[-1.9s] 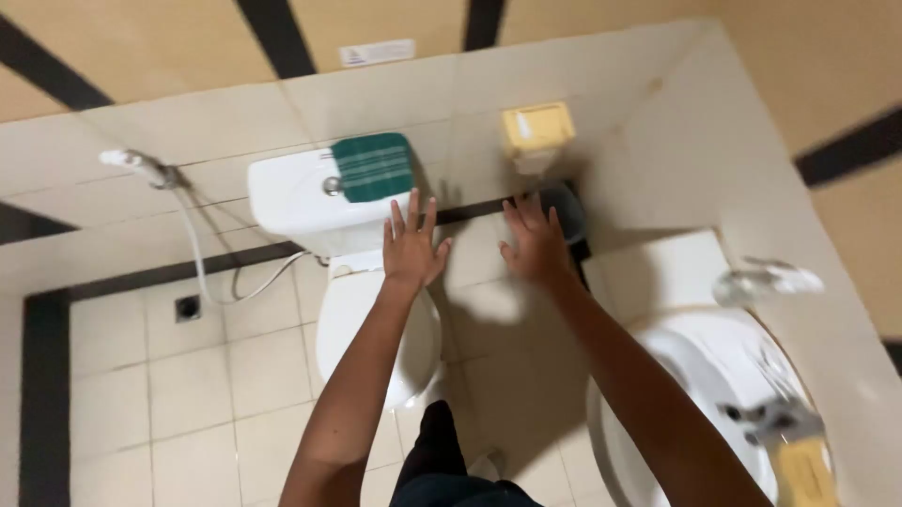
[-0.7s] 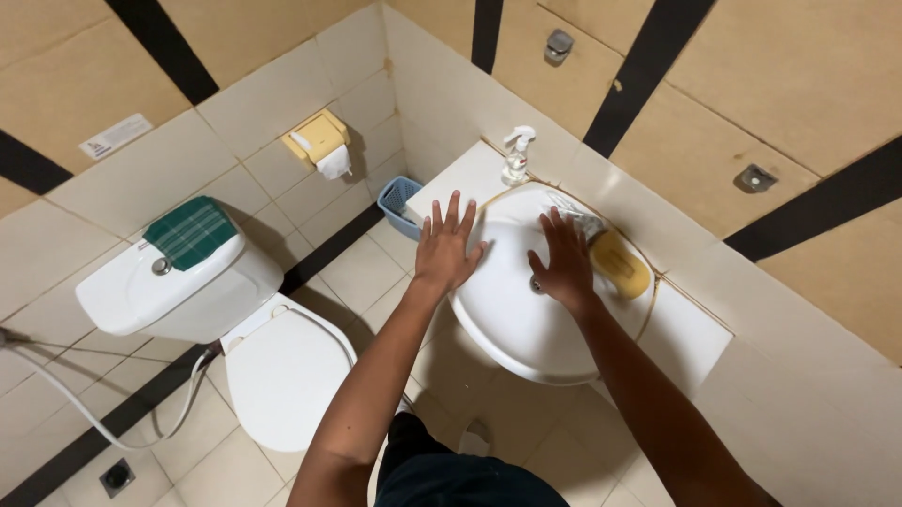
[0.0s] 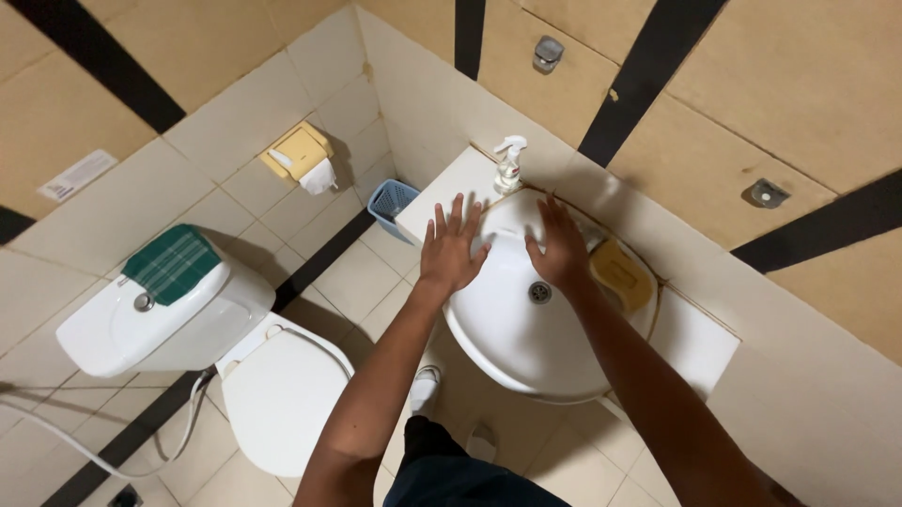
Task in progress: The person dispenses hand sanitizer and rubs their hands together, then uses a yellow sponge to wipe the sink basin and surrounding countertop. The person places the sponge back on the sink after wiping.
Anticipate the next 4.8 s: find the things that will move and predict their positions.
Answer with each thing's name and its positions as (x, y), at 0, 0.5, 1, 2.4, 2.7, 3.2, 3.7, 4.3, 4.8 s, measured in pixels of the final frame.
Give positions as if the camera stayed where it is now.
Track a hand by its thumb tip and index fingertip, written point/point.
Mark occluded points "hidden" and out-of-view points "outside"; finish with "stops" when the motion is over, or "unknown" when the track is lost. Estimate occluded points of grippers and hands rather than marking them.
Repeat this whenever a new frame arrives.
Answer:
clear spray bottle with white trigger: (509, 166) (509, 166) (503, 125) (447, 244) (419, 323) (377, 458) outside outside outside
left hand: (487, 249)/(477, 203) (501, 210)/(492, 172) (511, 198)/(505, 161) (451, 236)/(451, 223) (434, 267)/(433, 254) (422, 332)/(413, 297) (405, 403)/(385, 368) (437, 451)/(408, 429) (457, 449)/(439, 434)
right hand: (528, 236)/(541, 199) (521, 186)/(530, 153) (516, 183)/(518, 154) (463, 257)/(461, 224) (448, 278)/(441, 253) (430, 323)/(425, 307) (413, 390)/(409, 374) (451, 456)/(447, 437) (469, 462)/(467, 442)

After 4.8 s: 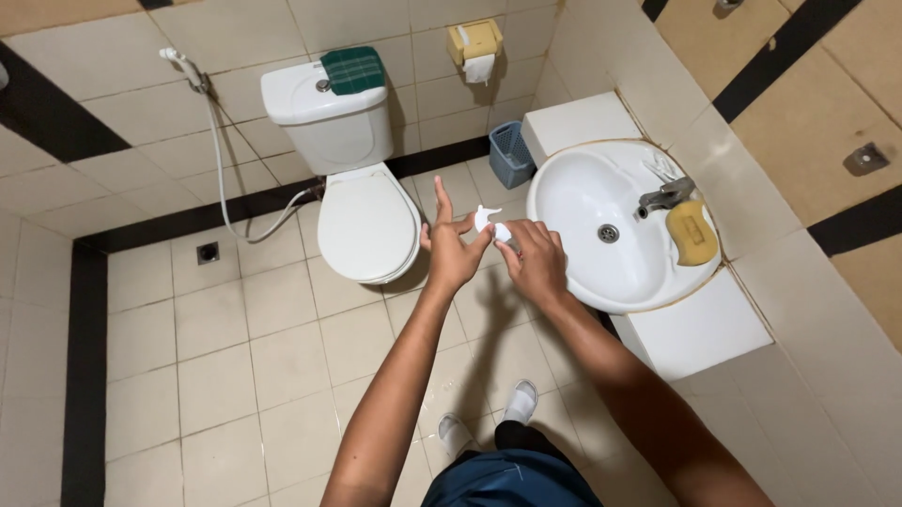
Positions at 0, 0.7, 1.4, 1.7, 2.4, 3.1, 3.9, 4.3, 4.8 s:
clear spray bottle with white trigger: (495, 230) (541, 213) (615, 157) (614, 153) (594, 160) (591, 160) (573, 174) (560, 182) (553, 186)
left hand: (494, 229)/(481, 223) (536, 211)/(530, 198) (619, 154)/(608, 149) (619, 150)/(609, 144) (599, 142)/(591, 136) (591, 143)/(586, 139) (572, 157)/(566, 152) (555, 166)/(548, 158) (550, 170)/(543, 163)
right hand: (499, 245)/(504, 227) (534, 227)/(559, 182) (606, 179)/(624, 139) (604, 180)/(622, 143) (589, 171)/(602, 146) (587, 167)/(597, 149) (573, 178)/(577, 164) (558, 189)/(563, 167) (552, 194)/(559, 178)

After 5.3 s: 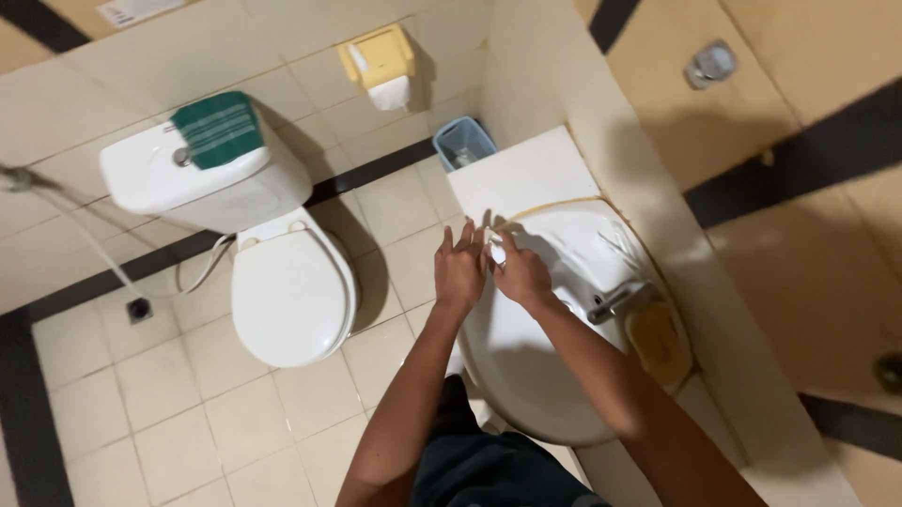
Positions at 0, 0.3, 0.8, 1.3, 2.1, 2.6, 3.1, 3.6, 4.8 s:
clear spray bottle with white trigger: (496, 252) (510, 253) (522, 228) (510, 182) (501, 183) (503, 226) (504, 286) (517, 315) (500, 380)
left hand: (486, 249)/(480, 232) (504, 245)/(502, 229) (517, 220)/(514, 206) (501, 184)/(501, 159) (490, 188)/(492, 159) (490, 234)/(495, 203) (490, 299)/(494, 261) (507, 334)/(505, 299) (492, 407)/(483, 373)
right hand: (492, 265)/(501, 232) (508, 265)/(526, 247) (514, 232)/(533, 208) (502, 190)/(518, 165) (492, 193)/(512, 169) (494, 238)/(514, 219) (494, 302)/(512, 268) (514, 329)/(522, 299) (501, 392)/(503, 363)

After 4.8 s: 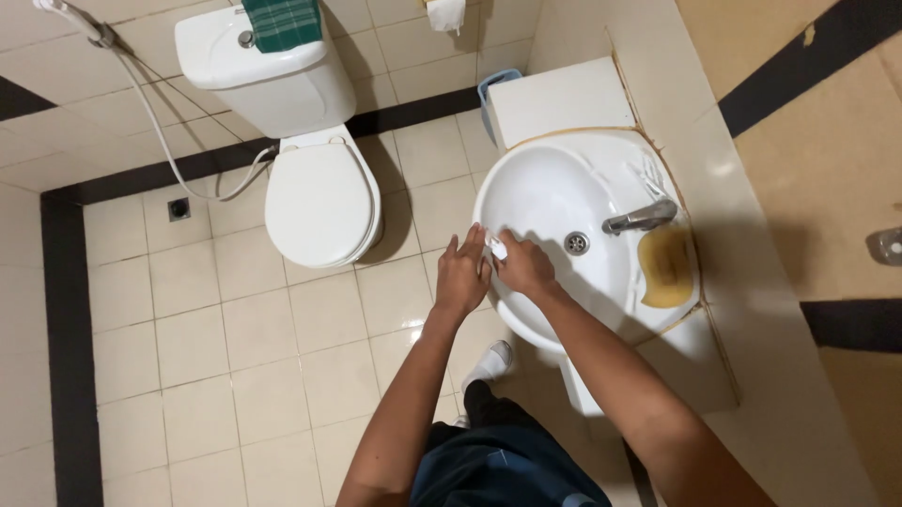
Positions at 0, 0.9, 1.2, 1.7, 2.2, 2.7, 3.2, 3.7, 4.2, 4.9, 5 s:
clear spray bottle with white trigger: (496, 249) (495, 314) (504, 336) (530, 366) (581, 380) (654, 420) (705, 438) (734, 447) (716, 448) (649, 451) (638, 445)
left hand: (484, 262)/(482, 229) (482, 338)/(475, 299) (490, 360)/(486, 322) (517, 383)/(513, 346) (570, 413)/(568, 373) (649, 454)/(649, 416) (702, 472)/(705, 431) (733, 483)/(736, 439) (726, 480)/(723, 447) (654, 479)/(642, 449) (643, 475)/(630, 444)
right hand: (495, 259)/(502, 235) (493, 327)/(502, 300) (503, 349)/(513, 324) (527, 380)/(536, 347) (579, 395)/(589, 369) (656, 435)/(663, 408) (705, 454)/(714, 414) (735, 463)/(747, 441) (713, 461)/(717, 425) (645, 463)/(647, 431) (635, 456)/(638, 423)

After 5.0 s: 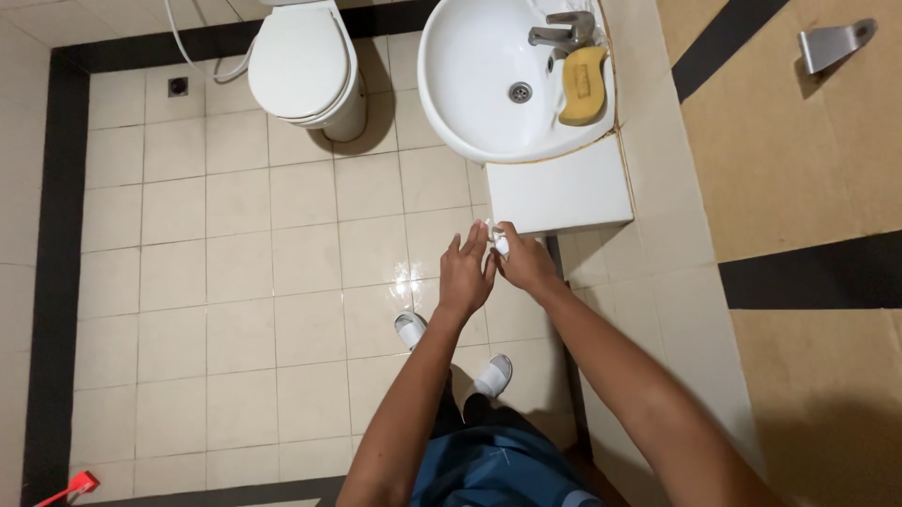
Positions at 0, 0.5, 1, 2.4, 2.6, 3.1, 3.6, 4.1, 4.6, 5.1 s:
clear spray bottle with white trigger: (499, 244) (499, 223) (503, 187) (473, 120) (472, 104) (465, 69) (448, 27) outside outside outside
left hand: (491, 256)/(482, 225) (487, 236)/(482, 204) (490, 203)/(489, 164) (457, 130)/(461, 91) (457, 114)/(461, 75) (453, 75)/(455, 42) (435, 38)/outside (423, 5)/outside outside outside
right hand: (494, 252)/(502, 225) (499, 233)/(507, 218) (500, 200)/(513, 170) (469, 130)/(486, 113) (467, 116)/(486, 95) (463, 84)/(477, 71) (442, 38)/(461, 21) (435, 8)/outside outside outside

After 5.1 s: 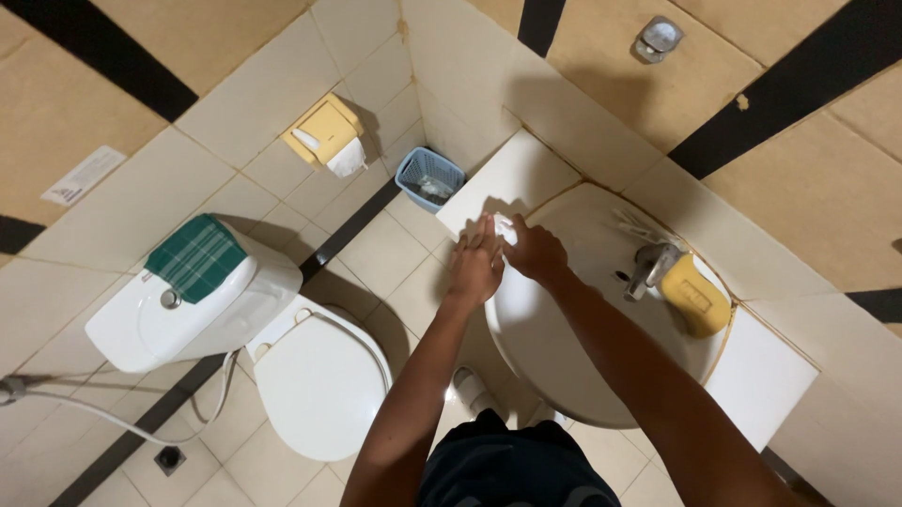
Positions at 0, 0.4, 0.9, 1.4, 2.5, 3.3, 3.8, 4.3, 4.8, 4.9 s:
clear spray bottle with white trigger: (505, 231) (491, 255) (502, 269) (551, 254) (558, 299) (570, 336) (578, 349) (591, 384) (613, 431) (620, 445)
left hand: (497, 257)/(488, 215) (488, 282)/(472, 244) (503, 294)/(484, 259) (550, 275)/(537, 239) (554, 333)/(547, 290) (575, 375)/(557, 334) (581, 386)/(560, 344) (597, 421)/(574, 382) (624, 482)/(602, 441) (630, 494)/(606, 452)
right hand: (502, 242)/(514, 221) (491, 269)/(493, 241) (503, 280)/(508, 253) (551, 272)/(566, 240) (563, 315)/(566, 293) (577, 348)/(573, 325) (583, 364)/(571, 330) (597, 398)/(589, 372) (619, 443)/(616, 421) (628, 458)/(623, 433)

